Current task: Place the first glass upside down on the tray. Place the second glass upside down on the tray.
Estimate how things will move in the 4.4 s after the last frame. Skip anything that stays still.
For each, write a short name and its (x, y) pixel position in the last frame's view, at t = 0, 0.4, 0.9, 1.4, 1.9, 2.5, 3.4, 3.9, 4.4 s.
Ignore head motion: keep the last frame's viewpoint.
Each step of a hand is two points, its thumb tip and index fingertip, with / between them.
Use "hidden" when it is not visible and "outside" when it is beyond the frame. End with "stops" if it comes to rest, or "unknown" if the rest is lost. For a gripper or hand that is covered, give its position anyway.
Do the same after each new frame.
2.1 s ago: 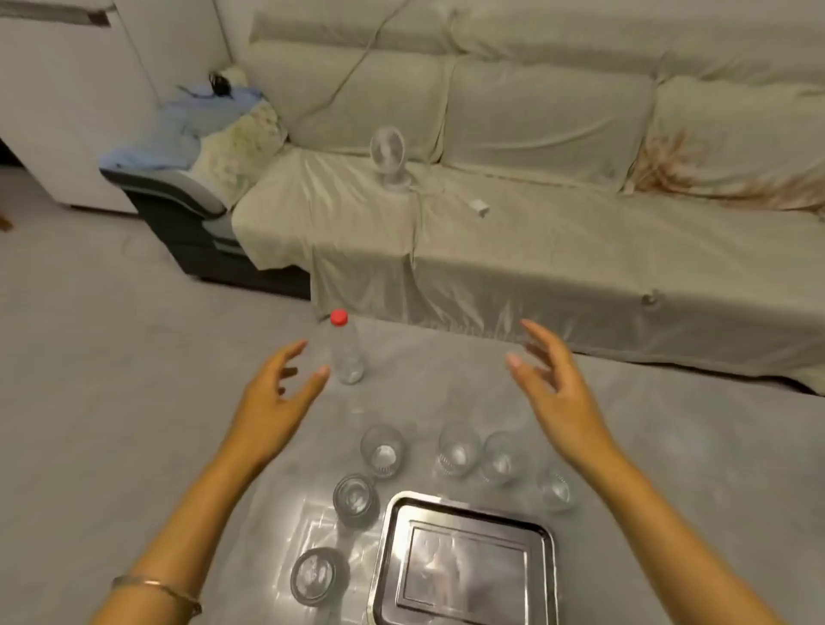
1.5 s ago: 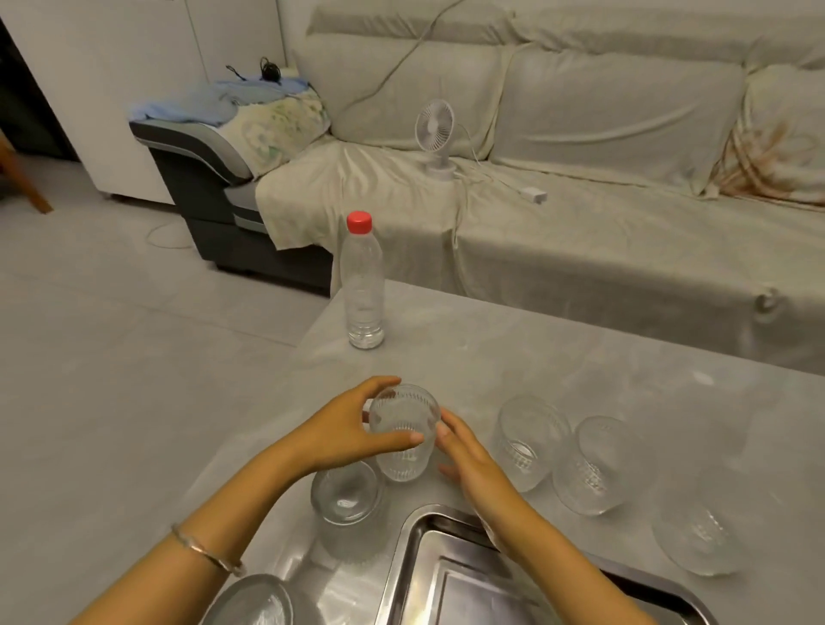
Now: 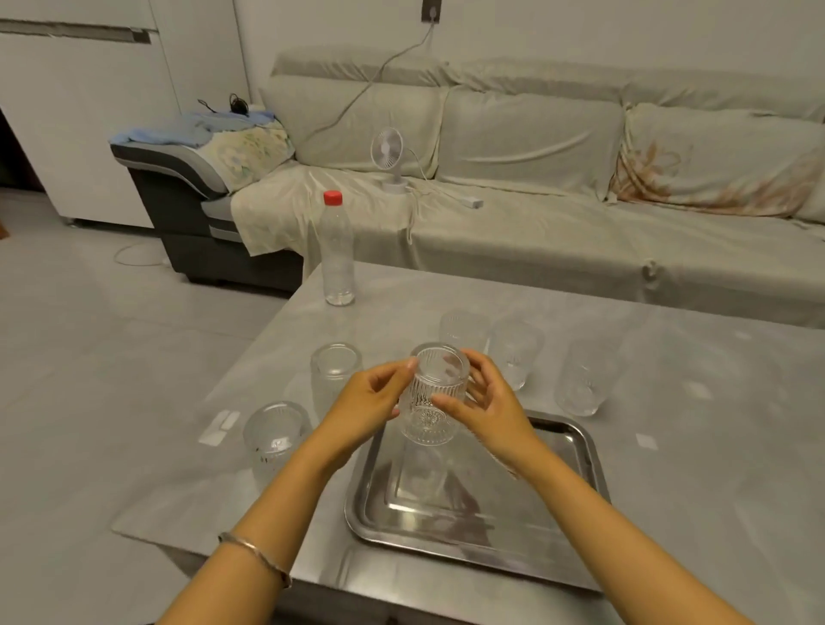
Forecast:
ribbed clear drinking glass: (433, 393) (422, 405) (417, 410) stops
ribbed clear drinking glass: (280, 442) (280, 442) (280, 442) (280, 442) (280, 442) (285, 451) (504, 366) (496, 413) (486, 425)
left hand: (416, 360)/(431, 362) (408, 376)/(418, 367) (406, 382)/(412, 374) (397, 380)/(395, 366) (265, 405)/(260, 378) (279, 447)/(276, 404) (474, 325)/(475, 294) (440, 400)/(418, 359) (439, 400)/(422, 361)
right hand: (429, 399)/(446, 352) (418, 400)/(428, 358) (415, 407)/(425, 369) (419, 400)/(430, 362) (329, 408)/(327, 377) (292, 451)/(299, 417) (496, 381)/(507, 324) (479, 428)/(509, 377) (466, 437)/(499, 388)

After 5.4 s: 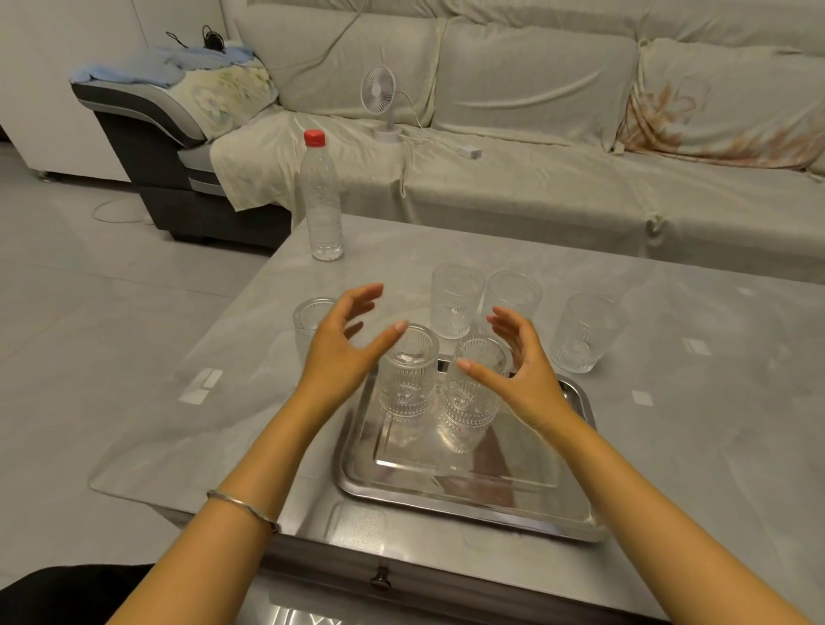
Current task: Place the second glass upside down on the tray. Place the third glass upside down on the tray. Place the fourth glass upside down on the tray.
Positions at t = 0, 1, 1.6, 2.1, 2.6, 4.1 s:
ribbed clear drinking glass: (316, 329) (327, 272) (539, 339) (566, 381) (546, 396) (542, 397)
left hand: (397, 320)/(378, 284) (343, 259)/(320, 225) (556, 299)/(542, 269) (496, 363)/(470, 325) (490, 358)/(471, 328) (529, 289)/(501, 259)
right hand: (458, 362)/(483, 309) (398, 330)/(407, 284) (528, 356)/(542, 288) (541, 398)/(580, 342) (522, 412)/(562, 357) (591, 296)/(630, 264)

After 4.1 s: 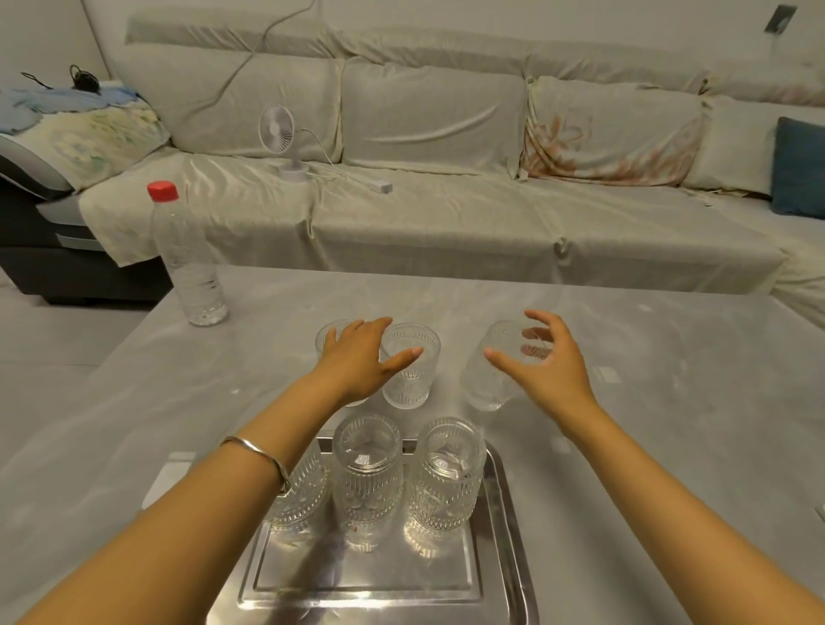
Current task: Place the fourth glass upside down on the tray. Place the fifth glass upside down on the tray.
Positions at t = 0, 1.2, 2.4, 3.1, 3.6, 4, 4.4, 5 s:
ribbed clear drinking glass: (500, 366) (257, 503) (272, 552) (261, 568) stops
ribbed clear drinking glass: (338, 348) (338, 348) (338, 348) (338, 348) (338, 348) (350, 365) (323, 298) (345, 404)
left hand: (420, 348)/(392, 312) (184, 515)/(216, 432) (226, 599)/(241, 497) (181, 495)/(197, 451) (338, 345)/(318, 308) (370, 363)/(345, 307) (317, 281)/(280, 246) (237, 427)/(284, 376)
right hand: (484, 350)/(522, 308) (225, 525)/(241, 448) (255, 532)/(272, 479) (292, 502)/(297, 456) (394, 339)/(420, 302) (392, 362)/(420, 318) (382, 310)/(415, 272) (346, 440)/(384, 350)

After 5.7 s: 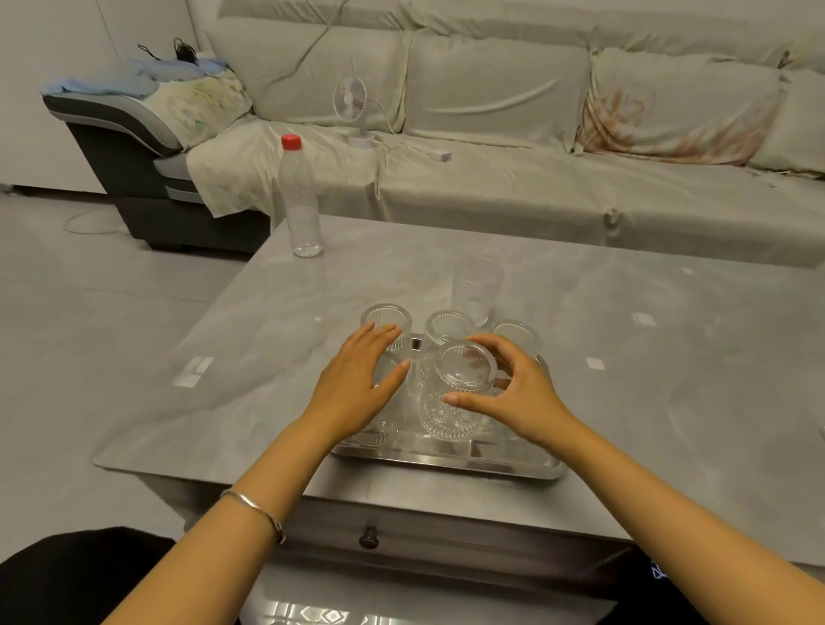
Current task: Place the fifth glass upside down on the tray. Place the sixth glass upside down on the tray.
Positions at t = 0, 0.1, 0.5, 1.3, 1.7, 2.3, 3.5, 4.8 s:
ribbed clear drinking glass: (459, 389) (455, 392) (450, 401) stops
ribbed clear drinking glass: (476, 290) (476, 290) (476, 290) (476, 290) (476, 290) (487, 228) (549, 397) (516, 415)
left hand: (409, 360)/(400, 324) (407, 360)/(399, 324) (407, 360)/(400, 321) (452, 259)/(445, 247) (491, 277)/(467, 254) (488, 208)/(461, 203) (467, 389)/(453, 333) (402, 421)/(359, 311)
right hand: (442, 398)/(461, 337) (437, 400)/(457, 341) (433, 408)/(453, 349) (515, 276)/(512, 275) (499, 277)/(492, 280) (524, 238)/(506, 238) (546, 393)/(555, 338) (504, 449)/(548, 350)

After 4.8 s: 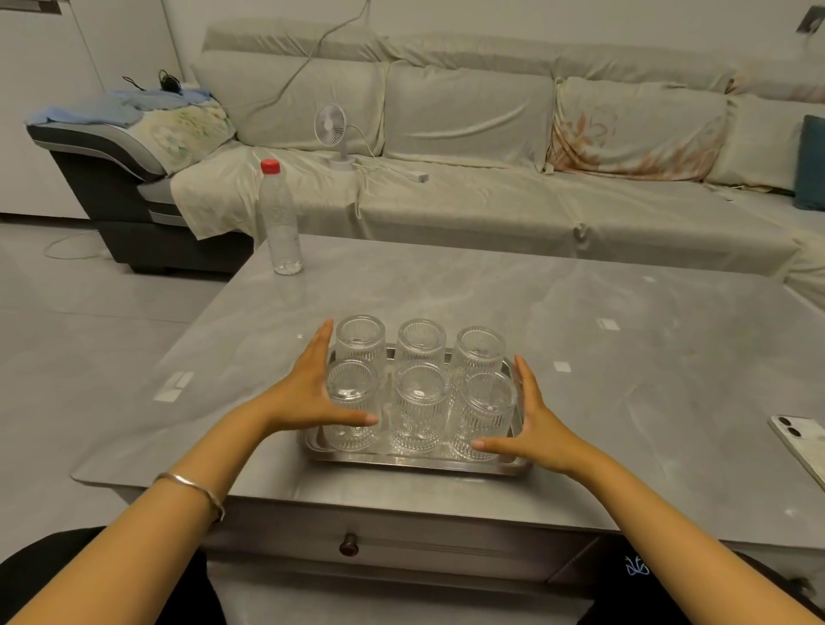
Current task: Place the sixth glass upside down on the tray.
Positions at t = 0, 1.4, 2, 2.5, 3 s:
left hand: (373, 422)/(334, 322) (376, 442)/(365, 348) (382, 422)/(367, 314) (374, 425)/(362, 323) (376, 425)/(364, 322)
right hand: (471, 446)/(512, 353) (462, 448)/(496, 353) (473, 447)/(471, 347) (471, 441)/(463, 353) (473, 442)/(465, 352)

